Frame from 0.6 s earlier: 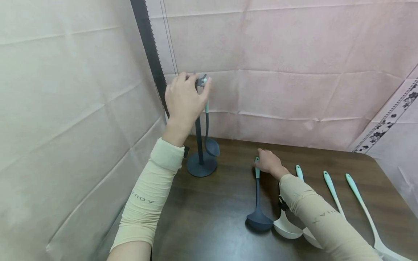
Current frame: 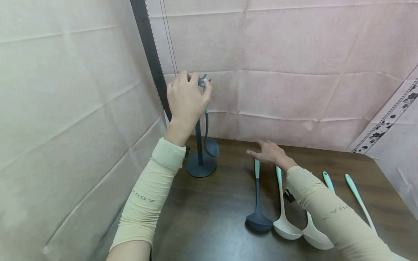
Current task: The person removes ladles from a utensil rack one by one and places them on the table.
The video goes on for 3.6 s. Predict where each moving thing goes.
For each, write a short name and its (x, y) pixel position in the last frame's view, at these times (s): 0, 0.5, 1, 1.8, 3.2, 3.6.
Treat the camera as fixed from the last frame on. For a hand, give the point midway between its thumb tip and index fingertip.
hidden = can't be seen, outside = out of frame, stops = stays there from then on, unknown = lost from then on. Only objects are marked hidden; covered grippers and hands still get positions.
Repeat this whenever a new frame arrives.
right hand: (252, 146) (248, 139) (245, 128) (231, 114) (215, 88) unknown

